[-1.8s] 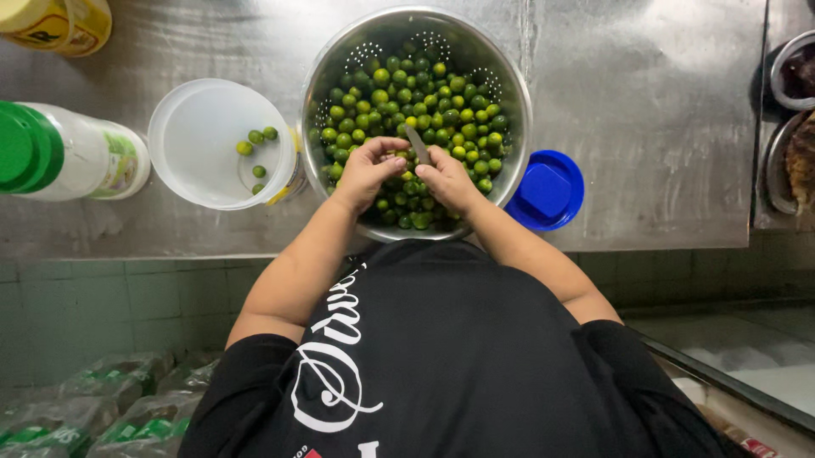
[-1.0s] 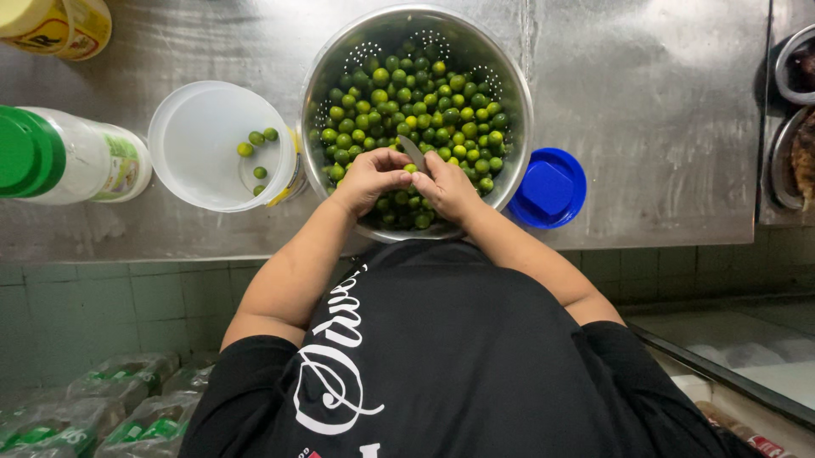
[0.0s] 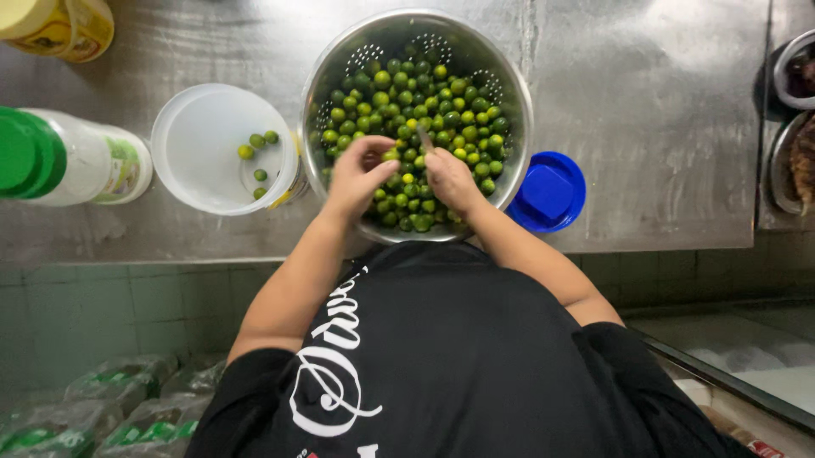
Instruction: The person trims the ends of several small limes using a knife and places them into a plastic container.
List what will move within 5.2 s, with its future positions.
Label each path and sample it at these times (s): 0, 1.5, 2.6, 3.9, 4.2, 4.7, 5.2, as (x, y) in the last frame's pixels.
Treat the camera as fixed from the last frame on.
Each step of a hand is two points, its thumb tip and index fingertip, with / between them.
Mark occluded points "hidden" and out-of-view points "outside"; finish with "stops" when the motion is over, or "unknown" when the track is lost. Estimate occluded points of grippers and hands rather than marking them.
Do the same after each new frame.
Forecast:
small knife with green handle: (427, 144) (422, 151) (416, 155) (422, 152) (420, 159) (416, 160) (404, 157)
left hand: (398, 168)/(393, 148) (398, 161)/(405, 149) (397, 165)/(405, 150) (405, 167)/(411, 146) (405, 175)/(407, 157) stops
right hand: (428, 154)/(427, 170) (412, 173)/(418, 162) (405, 171)/(411, 166) (414, 182)/(421, 162) (415, 182)/(422, 168) (410, 180)/(423, 172) (408, 173)/(418, 180)

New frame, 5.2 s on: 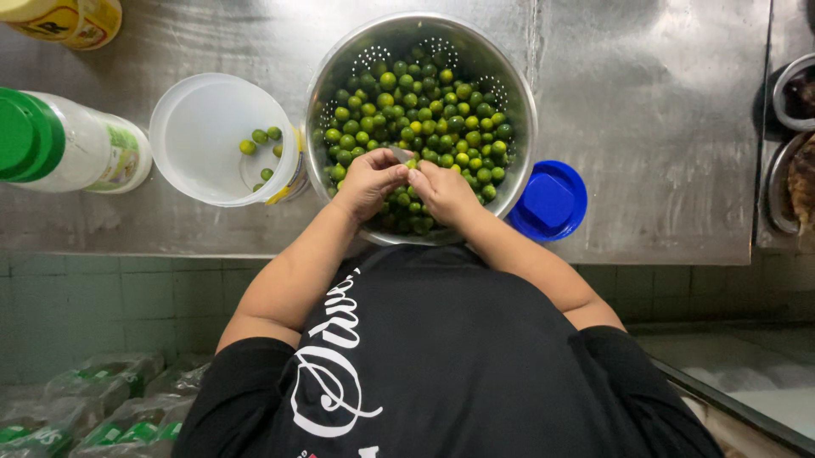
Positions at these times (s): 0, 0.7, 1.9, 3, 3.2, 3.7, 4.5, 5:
small knife with green handle: (407, 158) (416, 157) (402, 162) (395, 166) (393, 167) (435, 148) (463, 153) (463, 182)
small green lime: hidden hidden (391, 166) (393, 176) (398, 174) (248, 140) hidden hidden
left hand: (403, 169)/(407, 156) (261, 140)/(250, 125) (382, 167)/(390, 154) (386, 177)/(387, 171) (388, 176)/(394, 169) (253, 153)/(244, 131) (410, 200)/(414, 184) (425, 204)/(429, 184)
right hand: (411, 174)/(420, 182) (412, 171)/(410, 176) (394, 183)/(406, 173) (391, 185)/(409, 187) (391, 184)/(410, 190) (426, 162)/(431, 171) (448, 163)/(451, 168) (448, 198)/(452, 190)

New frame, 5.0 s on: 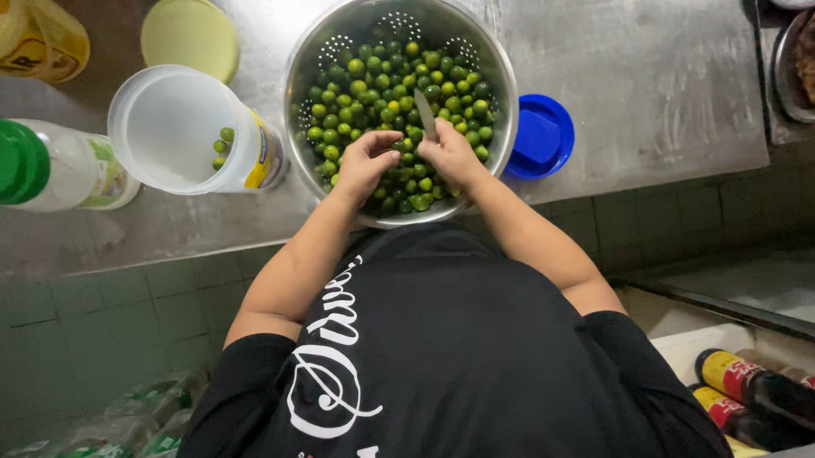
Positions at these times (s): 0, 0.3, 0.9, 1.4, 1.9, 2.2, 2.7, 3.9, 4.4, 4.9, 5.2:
small knife with green handle: (429, 123) (429, 129) (492, 135) (503, 123) (532, 119) (536, 123) (531, 127) (606, 158) (560, 96) (534, 120) (537, 127)
clear plastic container with yellow label: (194, 134) (194, 134) (194, 134) (194, 134) (194, 134) (194, 134) (194, 134) (454, 108) (406, 119) stops
small green lime: hidden (398, 150) (454, 158) (487, 134) (523, 136) (528, 136) (534, 135) hidden hidden hidden hidden
left hand: (397, 154)/(398, 135) (391, 145)/(397, 138) (445, 157)/(444, 148) (477, 137)/(480, 122) (514, 140)/(514, 129) (518, 142)/(518, 131) (521, 139)/(520, 134) (497, 148)/(486, 150) (503, 134)/(507, 127) (515, 138)/(518, 126) (515, 139)/(516, 130)
right hand: (418, 143)/(420, 134) (420, 159)/(427, 142) (479, 159)/(486, 150) (499, 147)/(507, 141) (531, 145)/(538, 131) (535, 145)/(543, 140) (537, 145)/(542, 149) (600, 171)/(600, 179) (559, 106)/(549, 111) (544, 132)/(535, 130) (535, 147)/(541, 138)

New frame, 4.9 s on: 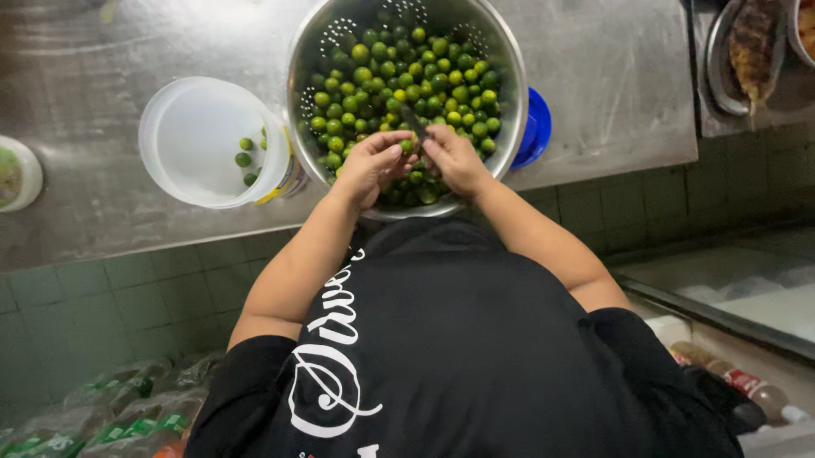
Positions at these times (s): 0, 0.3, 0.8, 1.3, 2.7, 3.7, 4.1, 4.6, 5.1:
small knife with green handle: (419, 130) (417, 139) (413, 140) (405, 141) (434, 128) (415, 147) (405, 144) (418, 127) (452, 122)
small green lime: hidden hidden hidden hidden (404, 140) (409, 161) (405, 155) (393, 145) hidden
left hand: (399, 149)/(407, 135) (398, 149)/(403, 139) (401, 154)/(404, 144) (400, 151)/(406, 141) (407, 146)/(403, 128) (404, 167)/(410, 148) (401, 161)/(402, 154) (396, 153)/(392, 134) (301, 143)/(310, 136)
right hand: (429, 143)/(422, 140) (413, 160)/(425, 149) (408, 164)/(420, 151) (407, 159)/(422, 161) (433, 151)/(434, 141) (412, 172)/(422, 159) (409, 164)/(421, 166) (422, 150)/(423, 154) (444, 133)/(453, 135)

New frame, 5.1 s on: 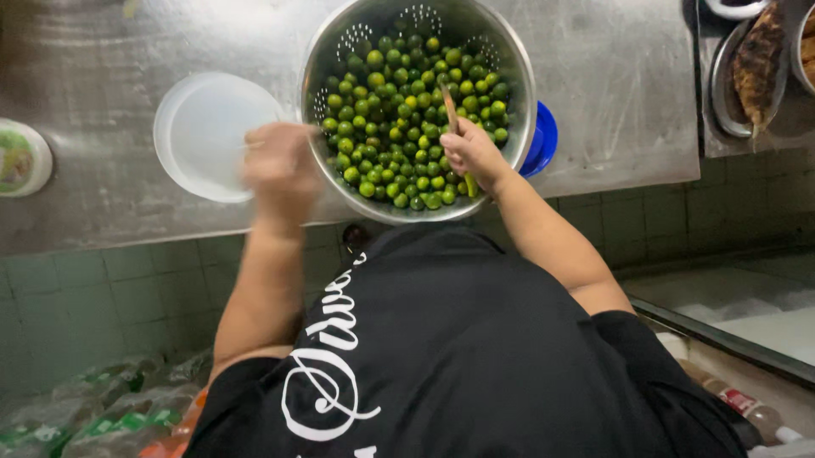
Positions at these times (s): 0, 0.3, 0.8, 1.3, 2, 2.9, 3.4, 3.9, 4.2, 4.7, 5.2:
small knife with green handle: (453, 123) (462, 129) (466, 159) (447, 160) (423, 179) (421, 187) (416, 192) (410, 184) (439, 174) (436, 172) (444, 168)
clear plastic container with yellow label: (230, 137) (230, 137) (230, 137) (230, 137) (230, 137) (230, 137) (230, 137) (230, 137) (230, 137) (229, 157) (234, 163)
small green lime: hidden hidden hidden (412, 200) (416, 198) (414, 198) (412, 201) (417, 194) (269, 158) hidden hidden
left hand: (304, 140)/(313, 133) (395, 198)/(392, 198) (413, 235)/(400, 225) (409, 208)/(410, 194) (411, 202)/(411, 189) (407, 203)/(412, 184) (406, 205)/(410, 190) (408, 199)/(411, 187) (284, 167)/(268, 153) (275, 205)/(266, 196) (355, 178)/(355, 169)
right hand: (445, 134)/(454, 136) (447, 145)/(457, 146) (453, 179)/(465, 177) (449, 177)/(448, 186) (427, 202)/(430, 194) (419, 209)/(429, 201) (417, 212)/(425, 213) (420, 201)/(425, 208) (434, 196)/(438, 197) (430, 194)/(435, 196) (443, 186)/(443, 186)

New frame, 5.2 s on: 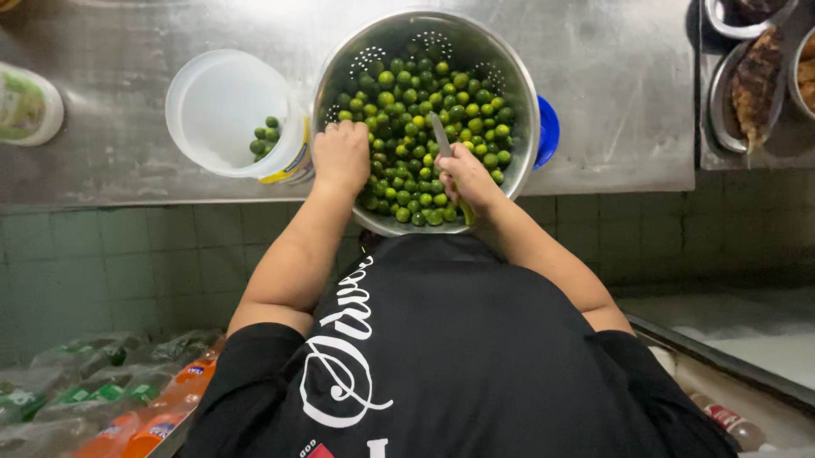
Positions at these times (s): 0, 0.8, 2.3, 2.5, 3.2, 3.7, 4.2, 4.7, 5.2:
small knife with green handle: (444, 144) (415, 154) (422, 157) (455, 135) (445, 145) (428, 150) (436, 159) (441, 162) (451, 142)
small yellow-green lime: hidden (406, 171) (396, 165) (301, 123) hidden hidden hidden hidden hidden
small green lime: hidden hidden hidden hidden hidden (426, 168) (432, 170) (449, 167) (272, 108)
left hand: (356, 147)/(358, 138) (397, 179)/(402, 159) (398, 175)/(398, 153) (310, 137)/(298, 111) (382, 163)/(384, 148) (420, 177)/(425, 156) (426, 178)/(431, 161) (442, 176)/(447, 159) (284, 118)/(270, 97)
right hand: (441, 161)/(441, 162) (413, 183)/(422, 169) (421, 177)/(430, 178) (447, 152)/(452, 163) (438, 167)/(443, 167) (430, 176)/(443, 165) (438, 179)/(454, 179) (453, 173)/(462, 184) (451, 159)/(460, 172)

